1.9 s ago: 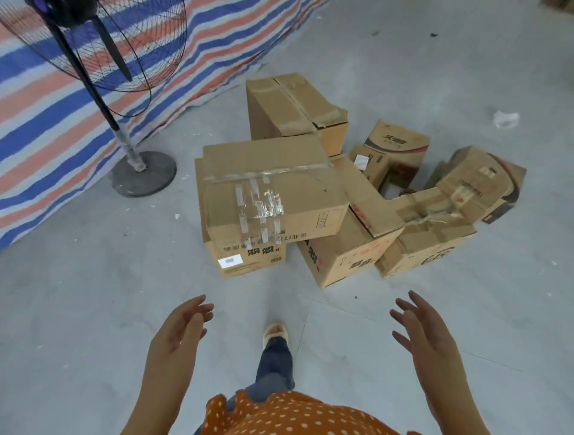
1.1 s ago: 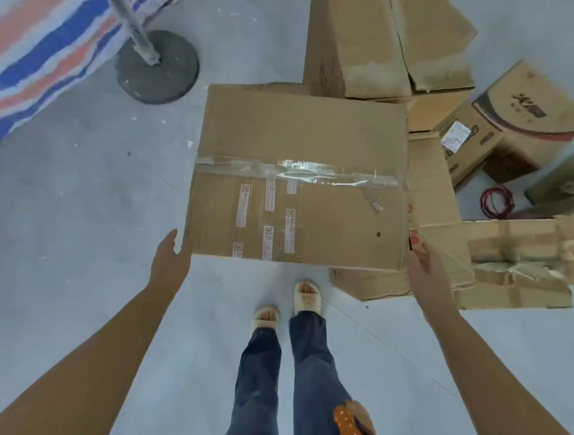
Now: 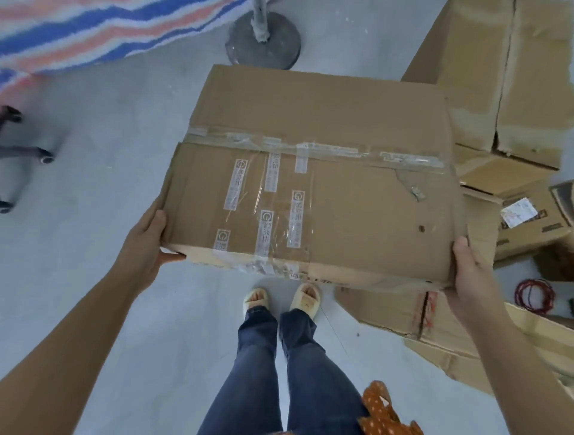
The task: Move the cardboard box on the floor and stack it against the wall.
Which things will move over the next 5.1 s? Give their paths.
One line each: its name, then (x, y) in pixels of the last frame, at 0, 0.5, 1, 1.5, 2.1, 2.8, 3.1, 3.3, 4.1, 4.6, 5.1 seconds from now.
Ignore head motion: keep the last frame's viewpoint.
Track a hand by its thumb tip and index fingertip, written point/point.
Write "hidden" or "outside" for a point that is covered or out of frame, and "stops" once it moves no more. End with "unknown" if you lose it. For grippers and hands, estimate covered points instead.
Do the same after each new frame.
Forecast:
wide cardboard box with clear tape: (314, 178) (123, 237) outside outside outside outside outside outside outside hidden hidden
left hand: (159, 210)/(164, 194) outside outside outside outside unknown
right hand: (461, 236)/(437, 235) (227, 244)/(242, 230) outside outside outside outside outside unknown

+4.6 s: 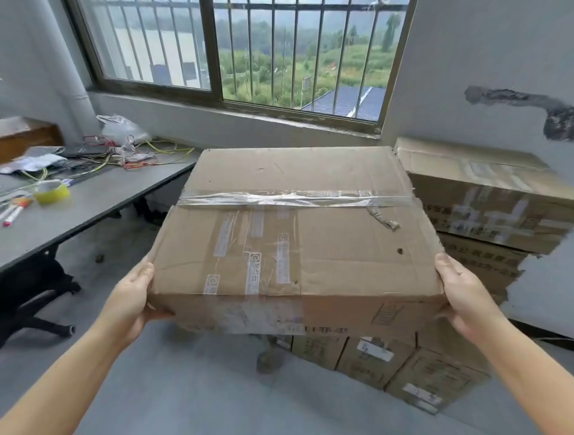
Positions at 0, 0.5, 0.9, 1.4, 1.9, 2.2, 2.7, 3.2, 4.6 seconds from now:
wide cardboard box with clear tape: (298, 238) (316, 189) (333, 196) (336, 193) (334, 184) (334, 180) (345, 174) (345, 174) hidden
left hand: (152, 260)/(161, 242) (218, 148)/(225, 141) (245, 146)/(251, 139) (261, 142)/(261, 143) (268, 137)/(268, 138) (262, 139)/(260, 136) (244, 183)/(249, 183) (264, 217)/(273, 225) unknown
right hand: (436, 250)/(420, 244) (390, 165)/(384, 166) (382, 167)/(389, 168) (366, 187)/(370, 166) (368, 175)/(372, 157) (356, 164)/(365, 148) (298, 217)/(313, 214) (277, 284)/(308, 303) unknown

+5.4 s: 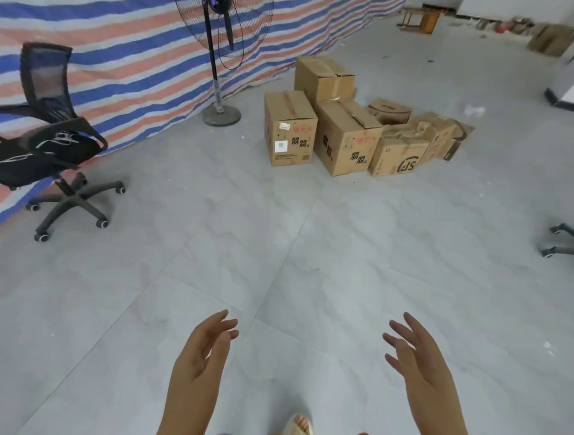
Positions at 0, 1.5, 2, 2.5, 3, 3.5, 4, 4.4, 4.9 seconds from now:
cardboard box with red-lettered tape and white labels: (290, 128) (290, 128) (290, 128) (290, 128) (290, 128) (288, 127) (282, 118) (269, 102) (250, 90)
left hand: (229, 338)/(234, 315) (279, 74)/(278, 73) (288, 56)/(287, 58) (280, 54)/(281, 51) (274, 96)/(274, 96) (276, 117)/(273, 121) (267, 96)/(266, 98) (258, 70)/(256, 74) (268, 51)/(265, 54)
right hand: (398, 343)/(401, 316) (347, 91)/(348, 84) (343, 79)/(344, 75) (330, 53)/(333, 54) (317, 98)/(315, 97) (309, 111)/(311, 119) (306, 92)/(304, 93) (298, 66)/(294, 68) (278, 43)/(274, 46)

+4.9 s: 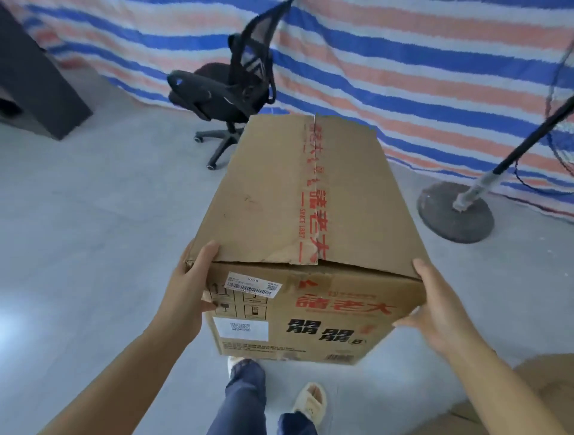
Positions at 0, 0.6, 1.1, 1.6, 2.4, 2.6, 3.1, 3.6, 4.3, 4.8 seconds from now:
cardboard box with red-lettered tape and white labels: (309, 238) (82, 336) outside outside outside outside outside outside outside outside
left hand: (217, 240)/(220, 234) outside unknown
right hand: (414, 261)/(399, 253) (122, 320)/(112, 318) outside outside outside outside outside outside outside outside

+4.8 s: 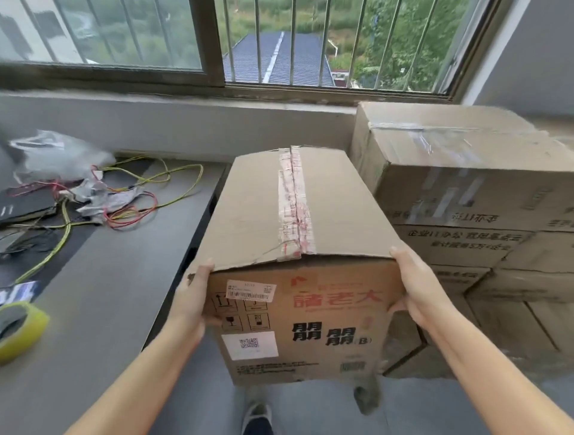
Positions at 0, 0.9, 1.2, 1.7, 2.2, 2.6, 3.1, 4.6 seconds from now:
cardboard box with red-lettered tape and white labels: (300, 263) (305, 214) (304, 212) (300, 216) (300, 216) (300, 216) hidden hidden
left hand: (211, 260)/(218, 262) (251, 220)/(251, 233) (251, 217)/(251, 232) (239, 233)/(244, 234) (246, 282)/(255, 274) (311, 434)/(328, 411) unknown
right hand: (391, 246)/(378, 235) (356, 231)/(353, 242) (356, 230)/(352, 244) (364, 238)/(362, 248) (365, 361)/(383, 349) outside unknown

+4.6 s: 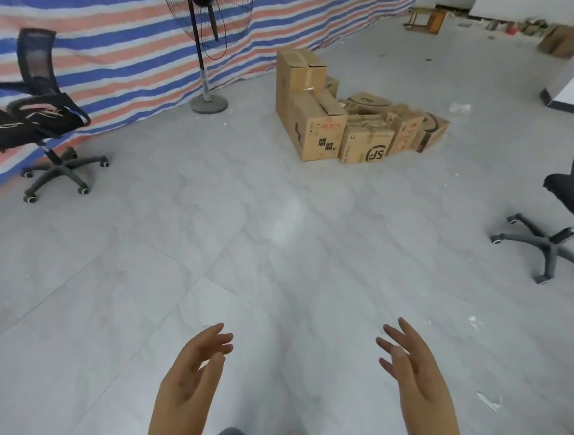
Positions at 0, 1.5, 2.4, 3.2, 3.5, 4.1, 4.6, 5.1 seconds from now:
cardboard box with red-lettered tape: (317, 124) (317, 124) (317, 124) (317, 124) (316, 123) (311, 116) (305, 113) (289, 88)
left hand: (218, 359)/(231, 330) (277, 86)/(280, 76) (275, 55)/(278, 50) (309, 87)/(309, 86) (308, 114)/(302, 119) (303, 97)/(297, 109) (292, 90)/(289, 93) (292, 64)/(287, 69)
right hand: (390, 338)/(394, 315) (338, 97)/(337, 86) (323, 50)/(326, 56) (343, 90)/(343, 92) (338, 110)/(342, 113) (333, 102)/(333, 108) (328, 85)/(328, 89) (317, 52)/(315, 56)

